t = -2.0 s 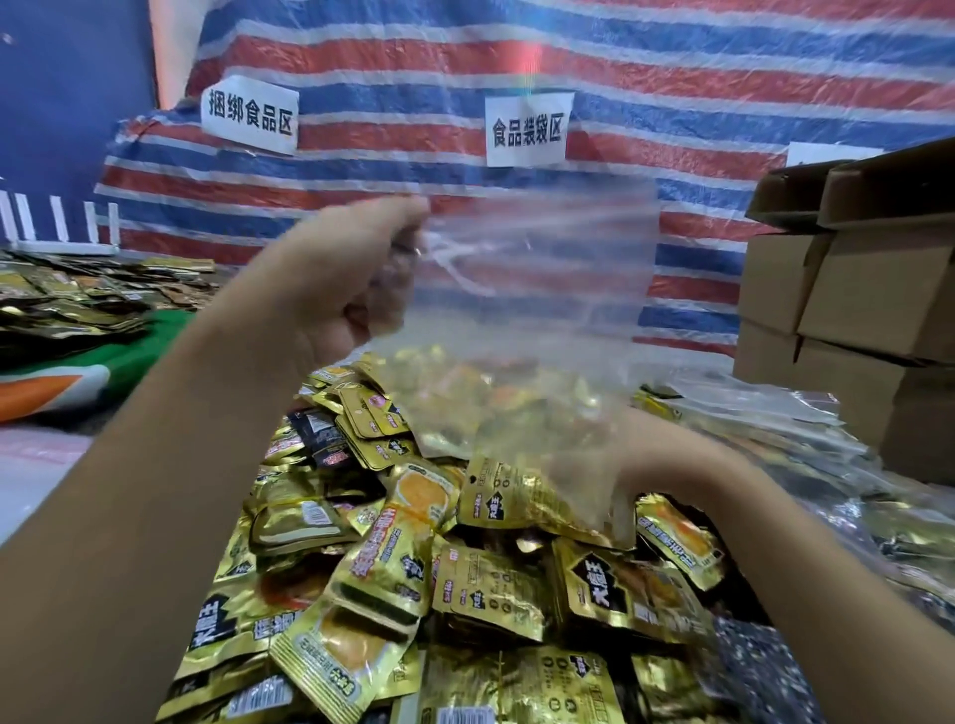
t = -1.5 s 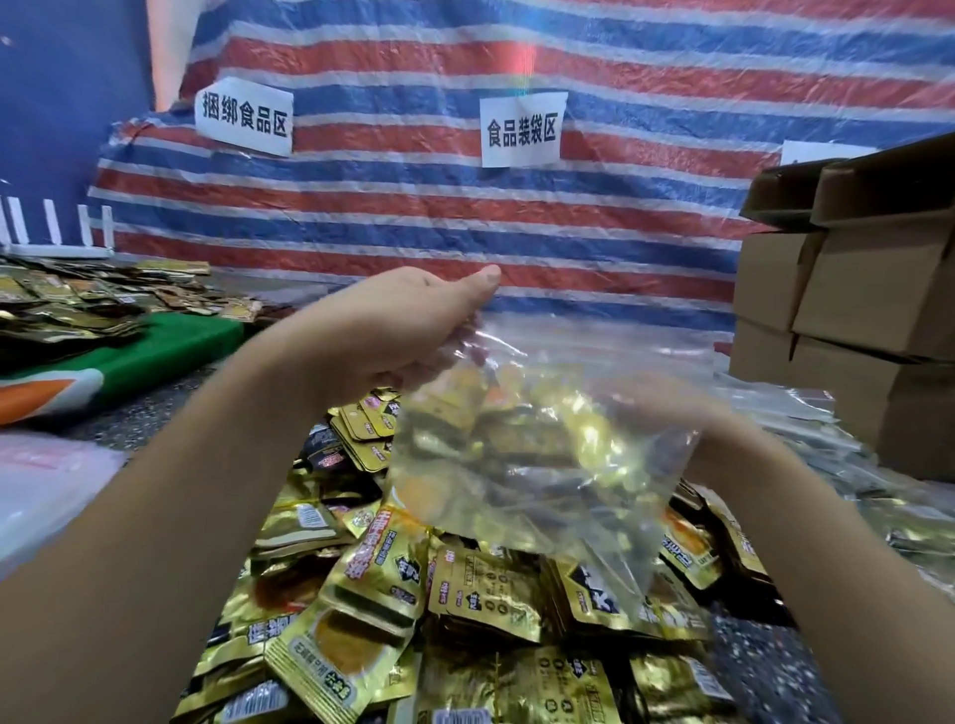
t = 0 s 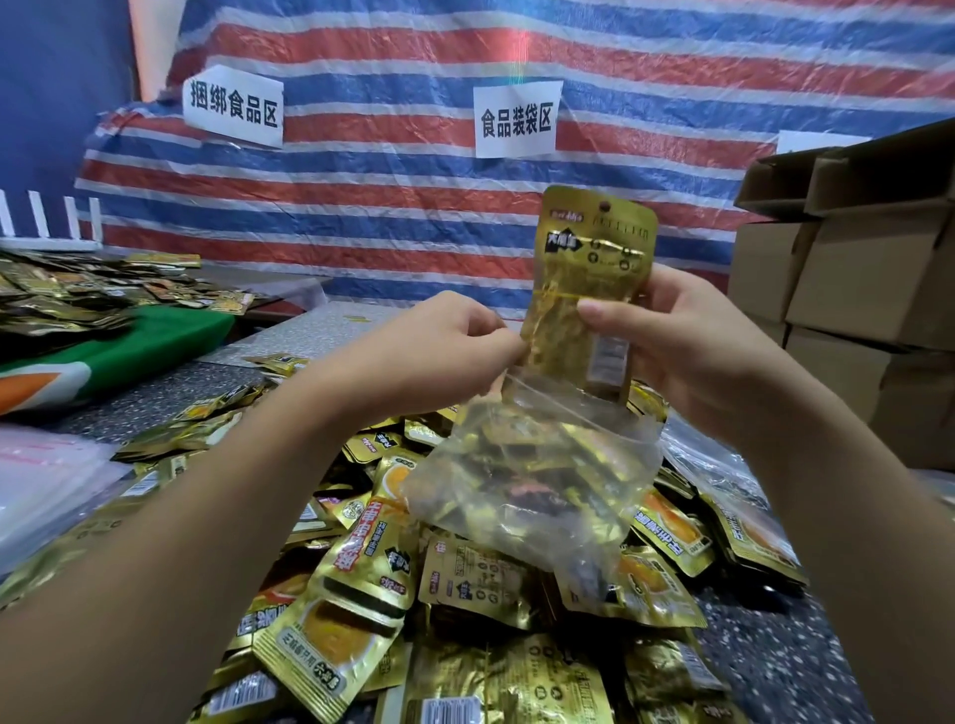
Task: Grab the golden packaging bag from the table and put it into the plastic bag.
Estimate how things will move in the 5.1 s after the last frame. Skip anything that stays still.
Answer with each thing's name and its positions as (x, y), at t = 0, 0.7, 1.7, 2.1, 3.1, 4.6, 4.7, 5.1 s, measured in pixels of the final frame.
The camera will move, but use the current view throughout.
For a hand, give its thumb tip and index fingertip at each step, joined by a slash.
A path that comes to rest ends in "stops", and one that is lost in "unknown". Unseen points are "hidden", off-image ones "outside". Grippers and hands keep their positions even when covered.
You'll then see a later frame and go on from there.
clear zip plastic bag: (534, 478) (539, 465) (538, 441) (536, 413) (539, 386) (475, 418) (466, 413) (438, 421)
golden snack packet bundle with barcode: (585, 306) (636, 259) (586, 351) (597, 327) (522, 486) (436, 525) (433, 525) (428, 527)
left hand: (531, 345)/(506, 382) (490, 335)/(531, 354) (491, 294)/(529, 321) (494, 260)/(513, 308) (481, 204)/(500, 255) (439, 227)/(471, 286) (426, 220)/(466, 276) (420, 214)/(454, 273)
right hand: (586, 318)/(560, 293) (641, 247)/(625, 249) (582, 350)/(557, 322) (600, 342)/(568, 316) (588, 325)/(603, 344) (614, 243)/(570, 291) (573, 288)/(539, 309) unknown

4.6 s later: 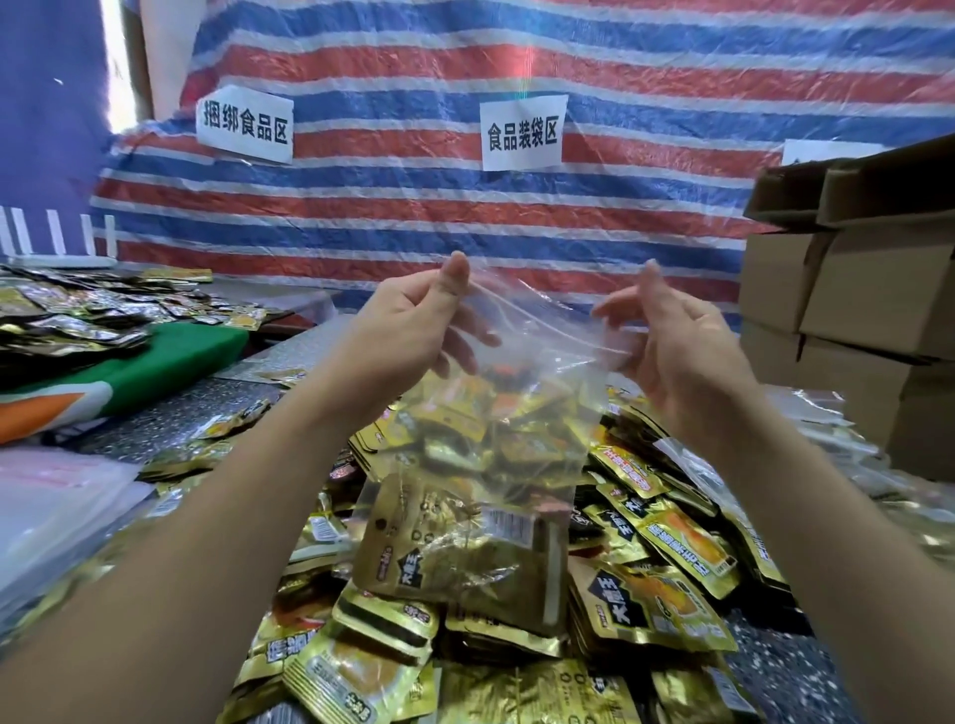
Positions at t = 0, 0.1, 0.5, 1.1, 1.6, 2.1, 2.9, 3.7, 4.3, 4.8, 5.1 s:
clear zip plastic bag: (500, 440) (491, 436) (463, 444) (470, 444) (485, 437) (502, 452) (489, 450) (486, 457) (493, 447) (487, 458) (483, 459)
golden snack packet bundle with barcode: (463, 549) (460, 549) (456, 553) (459, 551) (460, 556) (466, 554) (462, 560) (459, 565) (465, 564) (462, 568) (455, 571)
golden snack packet bundle with orange picture: hidden hidden hidden (476, 427) (621, 323) (701, 237) (661, 275) (617, 293) (643, 273) (594, 302) (579, 337)
left hand: (463, 253)/(494, 309) (450, 246)/(488, 298) (445, 240)/(477, 296) (450, 243)/(482, 296) (460, 236)/(504, 284) (500, 262)/(536, 314) (487, 244)/(518, 296) (495, 254)/(528, 299) (452, 225)/(481, 298) (477, 245)/(495, 318) (491, 244)/(517, 309)
right hand: (637, 265)/(593, 313) (591, 307)/(558, 328) unknown

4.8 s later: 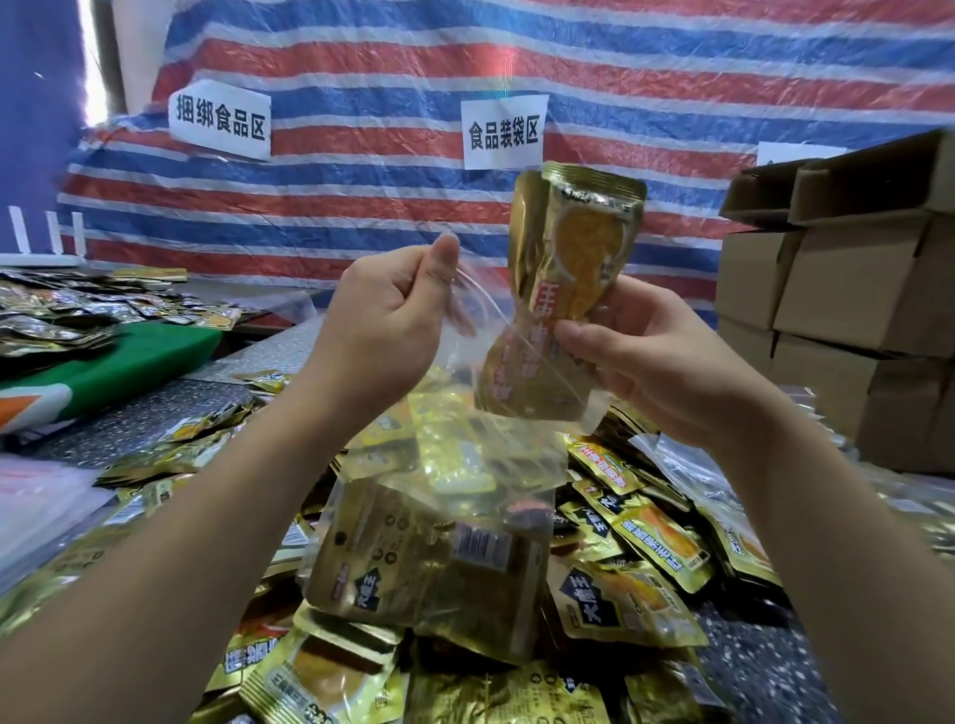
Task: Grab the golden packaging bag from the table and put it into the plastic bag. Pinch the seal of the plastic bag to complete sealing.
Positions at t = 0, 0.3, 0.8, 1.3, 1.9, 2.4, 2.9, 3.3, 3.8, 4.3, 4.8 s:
clear zip plastic bag: (455, 455) (450, 456) (469, 470) (480, 487) (462, 462) (499, 423) (500, 448) (475, 408) (549, 394) (542, 422) (505, 458)
golden snack packet bundle with barcode: (428, 567) (421, 571) (432, 571) (430, 572) (421, 565) (468, 559) (467, 563) (451, 540) (541, 544) (496, 575) (467, 592)
golden snack packet bundle with orange picture: (560, 296) (547, 332) (571, 382) (577, 441) (511, 397) (499, 438) (522, 471) (479, 434) (545, 431) (526, 475) (500, 480)
left hand: (442, 238)/(463, 313) (456, 237)/(484, 304) (497, 258)/(523, 321) (528, 292)/(510, 363) (456, 220)/(478, 292) (424, 171)/(453, 269) (482, 214)/(490, 303) (410, 170)/(438, 260) (462, 209)/(494, 254) (488, 220)/(515, 251) (478, 262)/(499, 293)
right hand: (567, 336)/(535, 303) (549, 363)/(528, 337) (586, 412)/(558, 395) (574, 475)/(581, 464) (548, 357)/(537, 387) (568, 308)/(573, 334) (558, 427)/(567, 436) (536, 327)/(573, 339) (610, 228)/(644, 249) (661, 195)/(621, 243) (590, 307)/(597, 342)

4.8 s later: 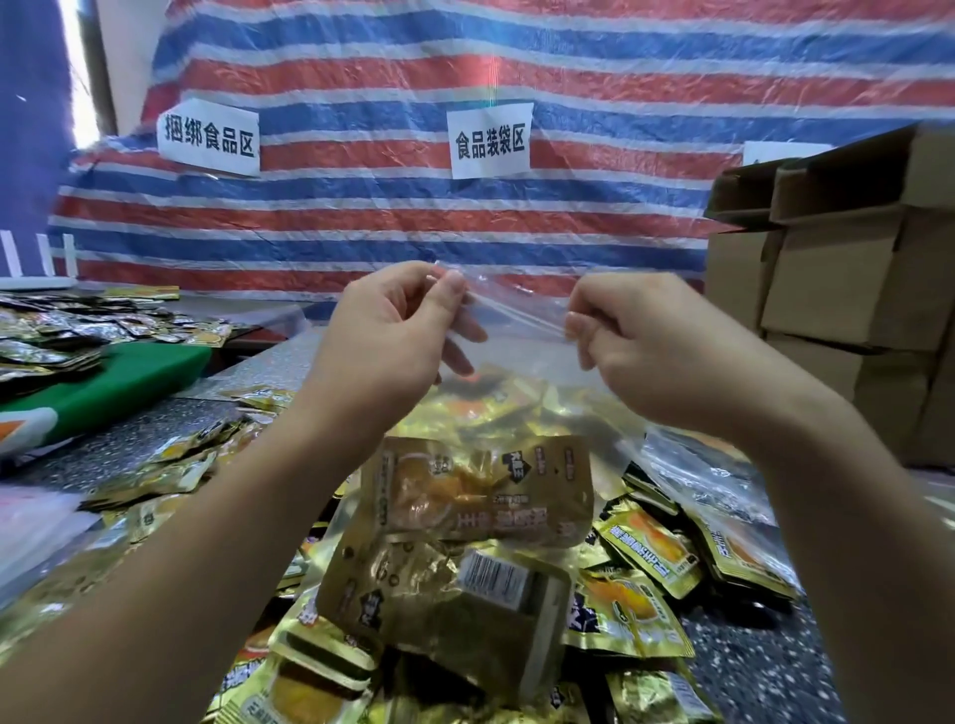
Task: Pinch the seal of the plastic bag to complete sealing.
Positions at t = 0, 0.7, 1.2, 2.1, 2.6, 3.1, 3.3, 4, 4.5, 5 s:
clear zip plastic bag: (485, 470) (500, 505) (500, 506) (512, 520) (514, 529) (526, 547) (526, 548) (540, 537) (535, 535) (532, 542)
golden snack packet bundle with barcode: (448, 609) (460, 632) (459, 637) (464, 652) (469, 670) (459, 691) (460, 692) (459, 682) stops
golden snack packet bundle with orange picture: (480, 493) (501, 523) (503, 527) (512, 542) (514, 562) (516, 594) (515, 596) (528, 597) (525, 597) (521, 601)
left hand: (450, 274)/(473, 304) (487, 308)/(503, 333) (495, 317)/(508, 328) (505, 318)/(514, 325) (499, 345)/(517, 359) (505, 374)/(517, 383) (498, 375)/(514, 387) (518, 355)/(522, 377) (514, 354)/(519, 370) (513, 369)/(524, 385)
right hand: (565, 315)/(573, 350) (508, 325)/(514, 350) (497, 325)/(514, 317) (500, 329)/(511, 354) (499, 357)/(513, 376) (494, 384)/(511, 390) (491, 375)/(508, 398) (516, 359)/(518, 377) (493, 350)/(517, 381) (489, 363)/(516, 391)

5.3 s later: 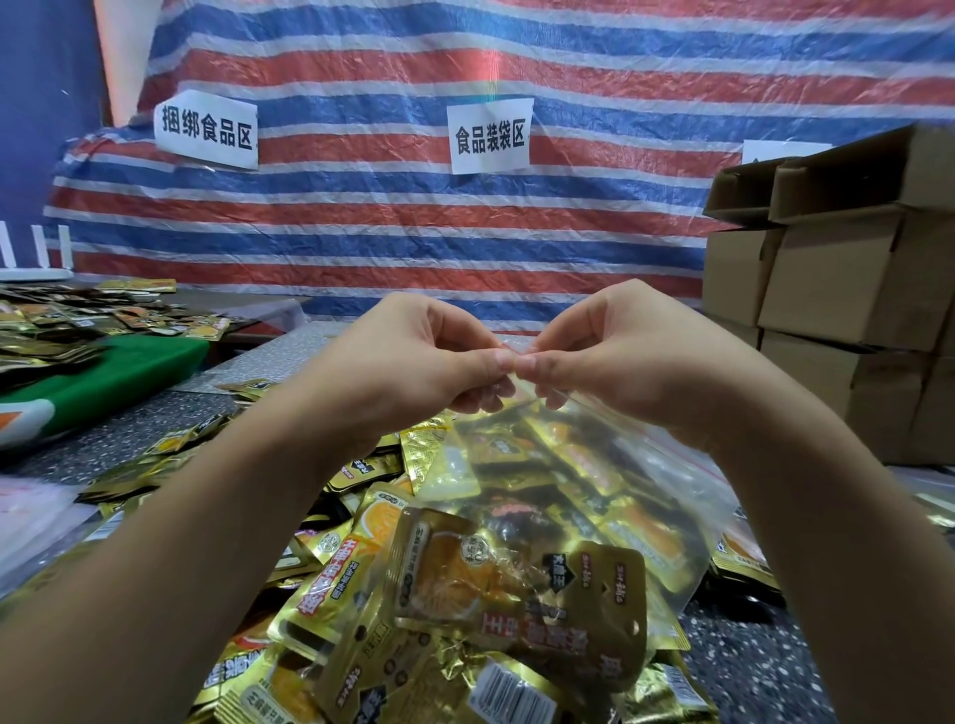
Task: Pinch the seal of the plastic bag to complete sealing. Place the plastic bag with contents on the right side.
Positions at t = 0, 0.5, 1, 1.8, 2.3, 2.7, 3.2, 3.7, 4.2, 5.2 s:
clear zip plastic bag: (530, 534) (524, 534) (518, 525) (437, 462) (425, 450) (434, 514) (622, 332) (697, 396) stops
golden snack packet bundle with barcode: (451, 675) (450, 674) (453, 669) (392, 592) (383, 579) (404, 598) (587, 297) hidden hidden hidden
golden snack packet bundle with orange picture: (521, 593) (518, 592) (514, 576) (434, 474) (425, 465) (457, 499) (602, 344) hidden hidden hidden
left hand: (513, 360)/(520, 378) (507, 350)/(512, 369) (507, 338)/(515, 358) (387, 253)/(403, 284) (388, 248)/(405, 271) (480, 312)/(479, 335) (471, 315)/(471, 283) (486, 346)/(500, 349) (481, 387)/(482, 409) (297, 399)/(282, 423)
right hand: (491, 352)/(514, 384) (497, 347)/(516, 385) (498, 339)/(517, 377) (552, 338)/(566, 361) (563, 353)/(568, 370) (469, 463)/(469, 453) (625, 357)/(621, 368) (629, 370)/(609, 372) (627, 365)/(600, 371) (523, 387)/(565, 411)

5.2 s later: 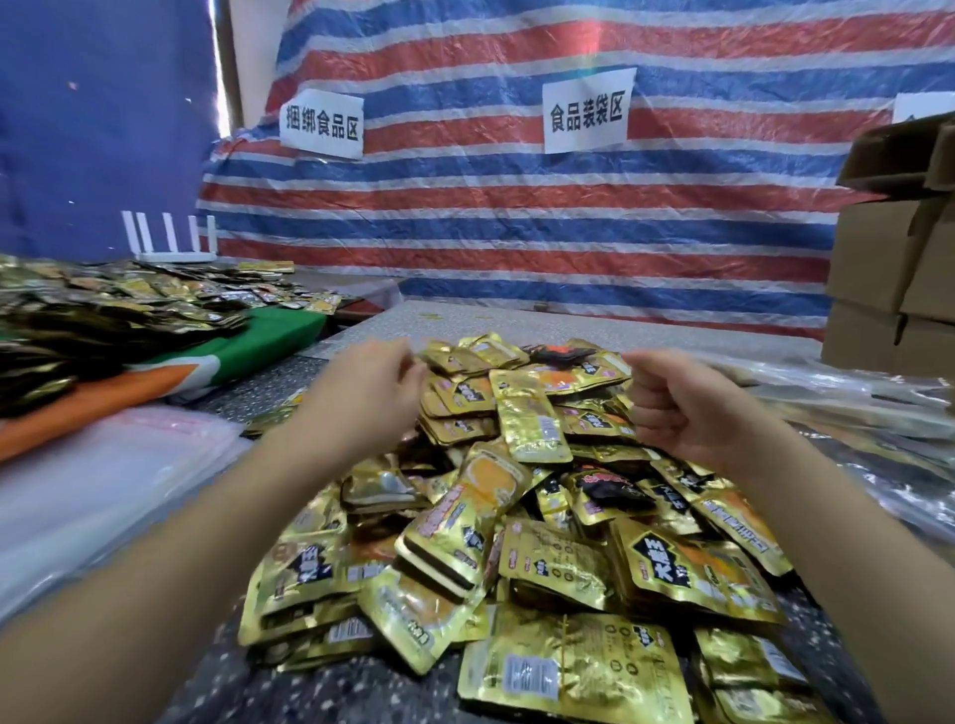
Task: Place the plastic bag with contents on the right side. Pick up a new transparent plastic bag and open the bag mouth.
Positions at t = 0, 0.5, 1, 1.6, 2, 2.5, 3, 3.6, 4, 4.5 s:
clear zip plastic bag: hidden (78, 486) (77, 487) (429, 456) (568, 472) (629, 516) (619, 525) (625, 554) (604, 530) (608, 534)
left hand: (416, 359)/(402, 379) (218, 442)/(189, 439) (183, 427)/(191, 413) (594, 382)/(598, 383) (711, 569)/(713, 559) (640, 508)/(634, 537) (698, 573)/(616, 571) (698, 597)/(600, 590) (651, 569)/(593, 580) (652, 550)/(637, 592)
right hand: (620, 360)/(664, 383) (547, 414)/(610, 437) (546, 415)/(613, 440) (632, 352)/(608, 436) (690, 499)/(696, 528) (666, 516)/(651, 543) (647, 508)/(653, 551) (639, 522)/(635, 562) (633, 524)/(631, 564) (635, 526)/(646, 561)

